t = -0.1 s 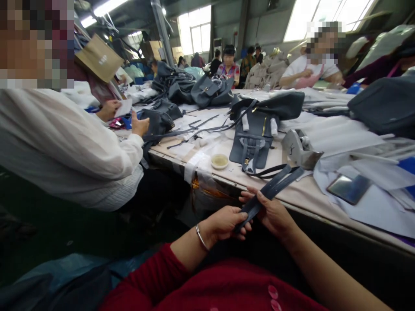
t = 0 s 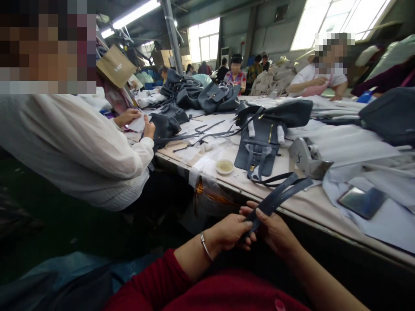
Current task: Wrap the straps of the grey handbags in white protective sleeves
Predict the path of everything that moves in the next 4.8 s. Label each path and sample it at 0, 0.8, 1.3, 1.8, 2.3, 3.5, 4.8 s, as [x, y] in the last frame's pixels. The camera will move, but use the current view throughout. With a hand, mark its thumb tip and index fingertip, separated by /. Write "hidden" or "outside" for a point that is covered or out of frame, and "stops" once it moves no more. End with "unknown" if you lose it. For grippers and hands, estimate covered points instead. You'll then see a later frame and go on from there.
grey handbag straps: [280, 194] [288, 205] [287, 207] [286, 207] [286, 208] [285, 208] [278, 203]
translucent white protective sleeve: hidden [210, 181] [212, 181] [210, 185] [209, 177] [207, 182] [205, 164]
left hand: [258, 223]/[257, 233] [210, 185]/[206, 189] [213, 178]/[215, 182] [209, 187]/[210, 189] [207, 188]/[204, 192] [205, 188]/[203, 187] [230, 169]/[228, 157]
right hand: [256, 209]/[248, 204] [262, 211]/[259, 210] [261, 213]/[259, 212] [258, 214]/[256, 213] [257, 216]/[255, 214] [255, 217]/[254, 216] [248, 213]/[247, 213]

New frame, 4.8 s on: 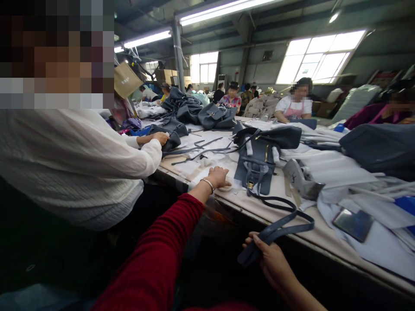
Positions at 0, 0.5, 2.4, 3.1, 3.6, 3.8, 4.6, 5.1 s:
grey handbag straps: [283, 224] [285, 224] [300, 231] [301, 224] [295, 219] [296, 220] [298, 224] [297, 224]
translucent white protective sleeve: [206, 180] [206, 181] [267, 271] [266, 267] [259, 259] [261, 259] [262, 261] [260, 256]
left hand: [232, 186]/[229, 173] [200, 189]/[203, 188] [269, 273]/[265, 266] [268, 285]/[261, 276] [234, 196]/[229, 183] [234, 191]/[228, 182] [264, 241]/[259, 234] [259, 234]/[254, 238]
right hand: [254, 235]/[251, 234] [257, 235]/[254, 235] [268, 250]/[263, 249] [280, 245]/[270, 245] [274, 244]/[264, 244] [274, 243]/[265, 245] [274, 246]/[267, 245] [274, 244]/[265, 242]

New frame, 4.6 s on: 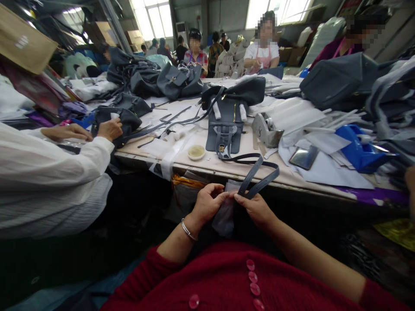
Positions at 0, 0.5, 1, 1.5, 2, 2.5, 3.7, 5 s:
grey handbag straps: [253, 172] [252, 172] [248, 174] [247, 175] [252, 176] [267, 170] [252, 175] [251, 172]
left hand: [228, 194]/[225, 190] [223, 190]/[221, 194] [228, 195]/[224, 196] [227, 198]/[226, 196] [223, 192]/[226, 192] [226, 196]/[228, 198] [230, 200]/[232, 207] [227, 198]/[230, 198]
right hand: [234, 195]/[230, 197] [234, 194]/[229, 195] [230, 198]/[225, 197] [227, 203]/[222, 201] [234, 197]/[228, 198] [252, 174]/[253, 181] [231, 197]/[230, 198] [231, 195]/[233, 200]

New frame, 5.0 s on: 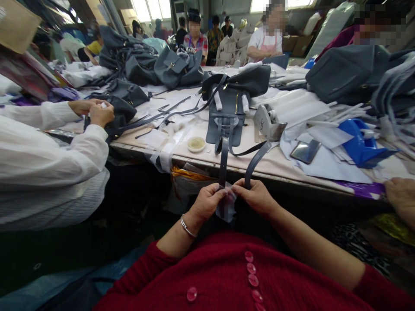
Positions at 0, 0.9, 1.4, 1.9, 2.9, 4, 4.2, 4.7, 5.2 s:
grey handbag straps: [253, 164] [258, 168] [260, 175] [266, 174] [241, 173] [240, 164] stops
translucent white protective sleeve: [226, 204] [221, 204] [220, 206] [219, 206] [224, 216] [228, 210] [226, 211] [226, 214] [224, 217]
left hand: [228, 190]/[231, 191] [231, 193]/[227, 195] [231, 194]/[224, 196] [232, 196]/[225, 197] [237, 201]/[228, 205] [227, 194]/[230, 182] [227, 193]/[231, 188] [229, 201]/[235, 201] [234, 200]/[241, 198]
right hand: [232, 187]/[234, 193] [237, 183]/[236, 191] [271, 160]/[254, 173] [249, 174]/[239, 185] [226, 189]/[214, 188] [233, 177]/[224, 182] [233, 176]/[220, 182] [232, 177]/[222, 185] [235, 176]/[220, 180]

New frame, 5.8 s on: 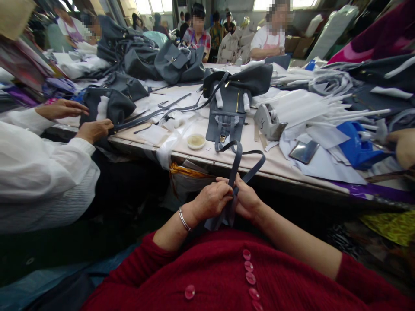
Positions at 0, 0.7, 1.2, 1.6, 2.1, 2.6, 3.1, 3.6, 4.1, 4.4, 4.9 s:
grey handbag straps: [236, 163] [232, 168] [225, 170] [230, 164] [231, 154] [229, 146] [228, 128] [227, 130] [227, 133] stops
translucent white protective sleeve: [222, 214] [218, 215] [222, 204] [226, 197] [232, 182] [230, 163] [228, 136] [226, 122] [226, 116] [227, 114] [226, 118]
left hand: [230, 198]/[232, 195] [229, 203]/[228, 202] [224, 191]/[222, 194] [228, 186]/[225, 187] [233, 175]/[230, 176] [228, 159]/[227, 161] [227, 133]/[226, 134] [227, 122]/[225, 123] [227, 116]/[225, 118] [225, 114]/[225, 116] [221, 116]/[223, 117]
right hand: [234, 175]/[219, 179] [237, 167]/[223, 173] [220, 178]/[218, 178] [227, 154]/[224, 156] [233, 133]/[224, 138] [225, 132]/[226, 132] [227, 112]/[224, 113] [225, 111]/[224, 111] [224, 112]/[226, 112] [227, 114]/[227, 115] [231, 116]/[229, 121]

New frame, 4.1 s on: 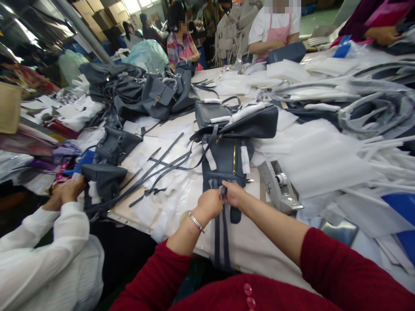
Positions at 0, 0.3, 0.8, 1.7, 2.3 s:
grey handbag straps: [224, 235] [224, 233] [224, 233] [223, 235] [222, 248]
translucent white protective sleeve: [222, 197] [223, 192] [223, 194] [220, 201] [219, 207]
left hand: [222, 202]/[221, 202] [221, 192]/[222, 193] [217, 193]/[220, 190] [212, 195]/[207, 187] [224, 233]/[224, 229]
right hand: [221, 182]/[222, 187] [224, 193]/[223, 195] [230, 192]/[228, 195] [231, 182]/[233, 180] [224, 223]/[226, 231]

